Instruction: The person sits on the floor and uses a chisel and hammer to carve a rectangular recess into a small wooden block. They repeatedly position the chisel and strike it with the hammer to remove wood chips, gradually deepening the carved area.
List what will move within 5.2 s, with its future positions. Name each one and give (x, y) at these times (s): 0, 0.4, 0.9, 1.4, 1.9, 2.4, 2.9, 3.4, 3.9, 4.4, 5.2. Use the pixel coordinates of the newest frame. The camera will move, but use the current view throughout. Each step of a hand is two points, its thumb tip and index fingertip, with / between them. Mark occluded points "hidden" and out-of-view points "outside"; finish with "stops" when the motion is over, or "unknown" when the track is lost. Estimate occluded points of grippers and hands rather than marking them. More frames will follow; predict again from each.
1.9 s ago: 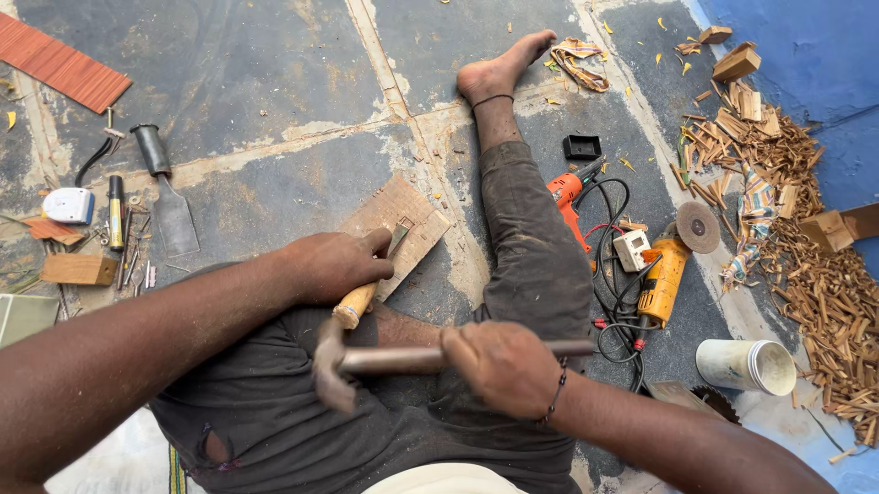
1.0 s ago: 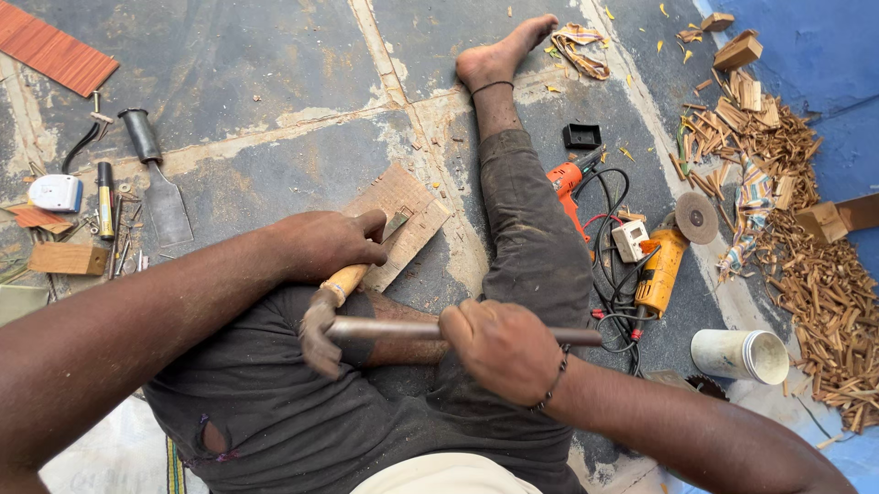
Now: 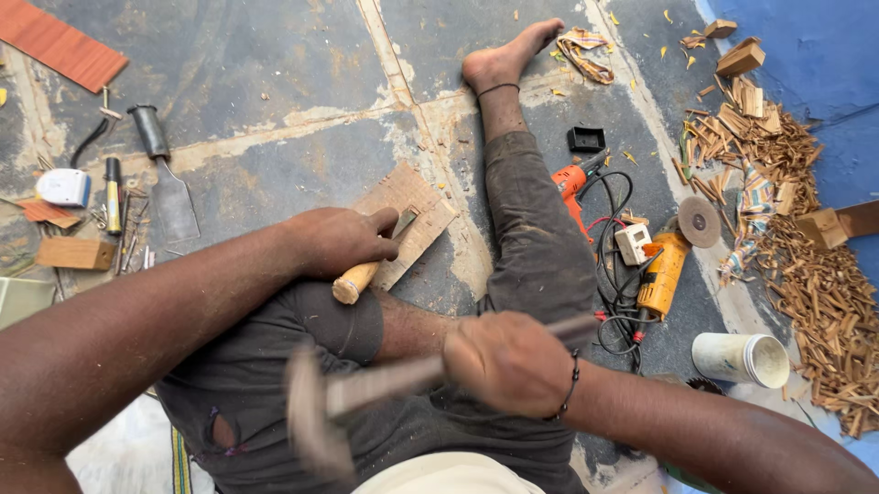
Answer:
claw hammer: (405, 376) (433, 384) (454, 339) (506, 232) (476, 253) (470, 254) (471, 252) (481, 242) (565, 146) (543, 160) (533, 205)
wooden-handled chisel: (369, 262) (384, 257) (388, 256) (399, 187) (398, 203) (391, 204) (390, 202) (413, 192) (444, 176) (447, 170) (425, 171)
left hand: (366, 264)/(388, 257) (386, 264)/(406, 256) (384, 254)/(401, 250) (408, 202)/(409, 193) (391, 213)/(409, 195) (396, 215)/(401, 198) (399, 217)/(402, 197) (412, 207)/(424, 186) (446, 192)/(445, 175) (447, 190)/(453, 172) (431, 189)/(423, 173)
right hand: (459, 358)/(465, 349) (479, 359)/(479, 348) (493, 327)/(497, 323) (489, 242)/(492, 258) (467, 251)/(469, 264) (460, 252)/(465, 260) (460, 250)/(464, 257) (465, 247)/(470, 252) (560, 184)/(582, 189) (567, 192)/(584, 186) (516, 217)/(512, 228)

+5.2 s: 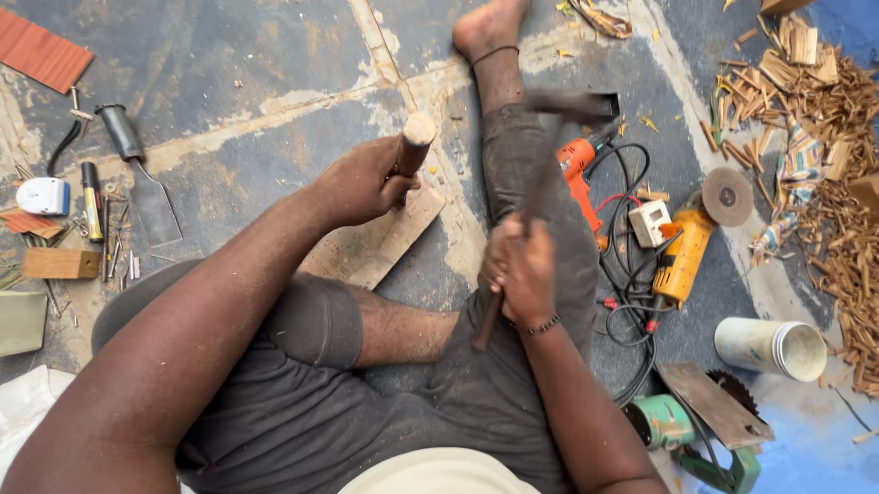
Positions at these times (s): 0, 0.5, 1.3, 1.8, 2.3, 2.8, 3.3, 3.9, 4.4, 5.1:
claw hammer: (533, 203) (558, 128) (511, 210) (509, 209) (509, 211) (509, 207) stops
wooden-handled chisel: (408, 161) (405, 161) (399, 174) (385, 154) (353, 120) (354, 115) (357, 120) (363, 128) stops
left hand: (415, 182)/(407, 163) (412, 183)/(401, 170) (400, 198)/(405, 181) (405, 210)/(411, 205) (370, 166)/(369, 162) (382, 152)/(381, 153) (390, 164)/(383, 167) (393, 167)/(389, 169) (393, 163)/(388, 167) (388, 170)/(381, 169)
right hand: (512, 218)/(508, 229) (567, 178)/(588, 171) (502, 211)/(509, 226) (497, 208)/(503, 215) (496, 211)/(503, 222) (494, 210)/(504, 219) (497, 209)/(506, 216) (492, 210)/(501, 214) stops

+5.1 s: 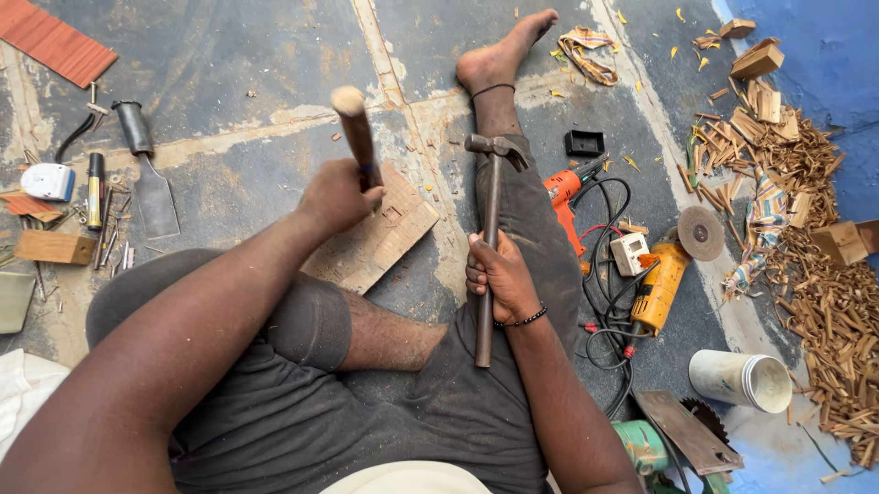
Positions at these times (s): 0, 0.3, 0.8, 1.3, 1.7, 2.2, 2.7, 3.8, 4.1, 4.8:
claw hammer: (490, 231) (490, 231) (491, 230) (491, 232) (490, 232) (593, 165) (584, 115) (496, 209) (482, 208) (482, 205)
wooden-handled chisel: (363, 150) (359, 163) (367, 152) (362, 148) (363, 153) (395, 165) (402, 164) (119, 58) (258, 65) (368, 131)
left hand: (378, 194)/(371, 193) (391, 193)/(384, 195) (386, 193)/(383, 194) (385, 190)/(386, 193) (387, 192)/(388, 195) (396, 199)/(395, 198) (398, 197)/(398, 197) (181, 15)/(181, 18) (333, 72)/(328, 70) (373, 172)/(376, 166)
right hand: (469, 236)/(480, 241) (470, 236)/(480, 241) (473, 234)/(481, 238) (473, 234)/(484, 240) (473, 233)/(483, 238) (555, 199)/(536, 220) (550, 161)/(575, 162) (487, 203)/(497, 219) (478, 201)/(482, 218) (475, 203)/(480, 212)

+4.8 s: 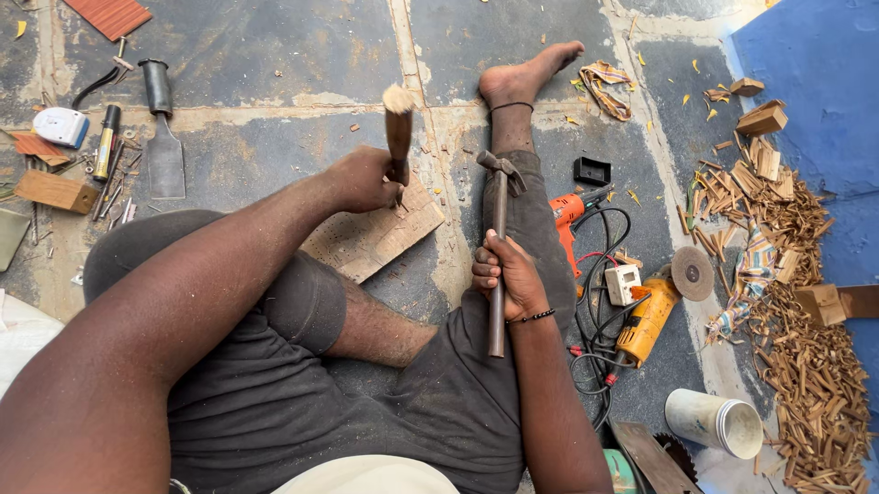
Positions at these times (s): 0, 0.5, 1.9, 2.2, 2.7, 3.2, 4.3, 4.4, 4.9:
claw hammer: (499, 236) (499, 237) (542, 156) (516, 201) (464, 263) stops
wooden-handled chisel: (398, 148) (404, 148) (416, 165) (413, 163) (389, 132) (412, 218) (384, 185) (383, 176) (402, 170)
left hand: (397, 188)/(399, 183) (400, 195)/(398, 185) (404, 205)/(400, 200) (400, 203)/(399, 198) (401, 172)/(396, 161) (416, 241)/(412, 226) (388, 216)/(399, 212) (391, 218)/(398, 212) (402, 216)/(407, 211)
right hand: (493, 233)/(496, 242) (492, 232)/(497, 242) (548, 200)/(571, 206) (532, 231)/(553, 227) (448, 267)/(455, 277) (458, 261)/(463, 268) (457, 259)/(461, 265) stops

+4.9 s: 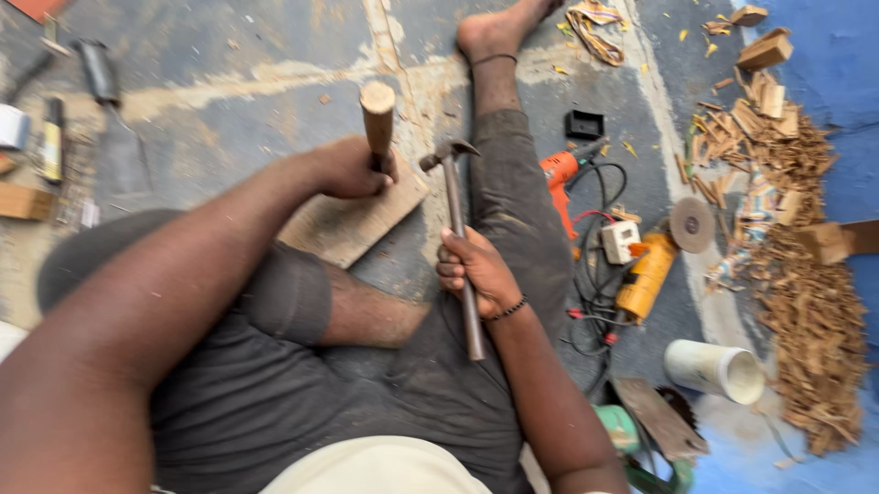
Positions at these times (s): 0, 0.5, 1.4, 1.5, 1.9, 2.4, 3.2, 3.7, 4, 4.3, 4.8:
claw hammer: (460, 236) (471, 217) (502, 145) (505, 162) (492, 163) (459, 227) stops
wooden-handled chisel: (379, 136) (375, 141) (392, 156) (390, 166) (392, 164) (368, 155) (332, 159) (321, 170) (321, 173) (324, 182) (326, 185)
left hand: (385, 186)/(390, 181) (383, 186)/(387, 184) (376, 188)/(380, 182) (375, 188)/(379, 181) (379, 187)/(377, 184) (373, 182)/(376, 179) (360, 170)/(357, 158) (361, 175)/(347, 168) (362, 177)/(358, 165) (366, 183)/(361, 173) (369, 184)/(363, 174)
right hand: (445, 232)/(447, 232) (451, 226)/(459, 233) (519, 191)/(541, 192) (521, 202)/(548, 203) (498, 210)/(516, 208) (455, 230)/(452, 245) stops

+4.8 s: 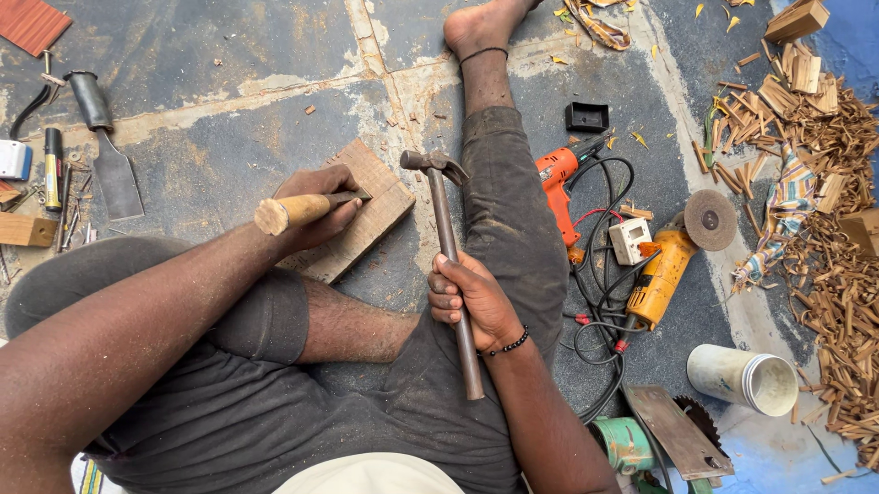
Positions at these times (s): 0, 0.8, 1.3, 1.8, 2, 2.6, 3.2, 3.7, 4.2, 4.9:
claw hammer: (449, 255) (449, 255) (445, 256) (574, 174) (522, 150) (459, 164) (452, 197) (584, 180) (538, 145) (404, 242)
wooden-handled chisel: (313, 207) (323, 210) (326, 204) (347, 175) (351, 167) (352, 152) (341, 161) (335, 166) (347, 161) (316, 158)
left hand: (357, 204)/(351, 194) (362, 205)/(355, 196) (360, 204)/(353, 195) (355, 200)/(348, 189) (357, 198)/(347, 187) (343, 198)/(342, 181) (345, 198)/(342, 182) (332, 202)/(335, 194) (334, 197)/(335, 190) (350, 191)/(345, 168)
right hand: (441, 257)/(443, 266) (441, 258)/(442, 267) (436, 258)/(438, 264) (497, 243)/(494, 249) (485, 204)/(508, 211) (481, 183)/(496, 189) (467, 240)/(490, 230) (508, 222)/(513, 228) (492, 195)/(517, 197) (388, 246)/(394, 258)

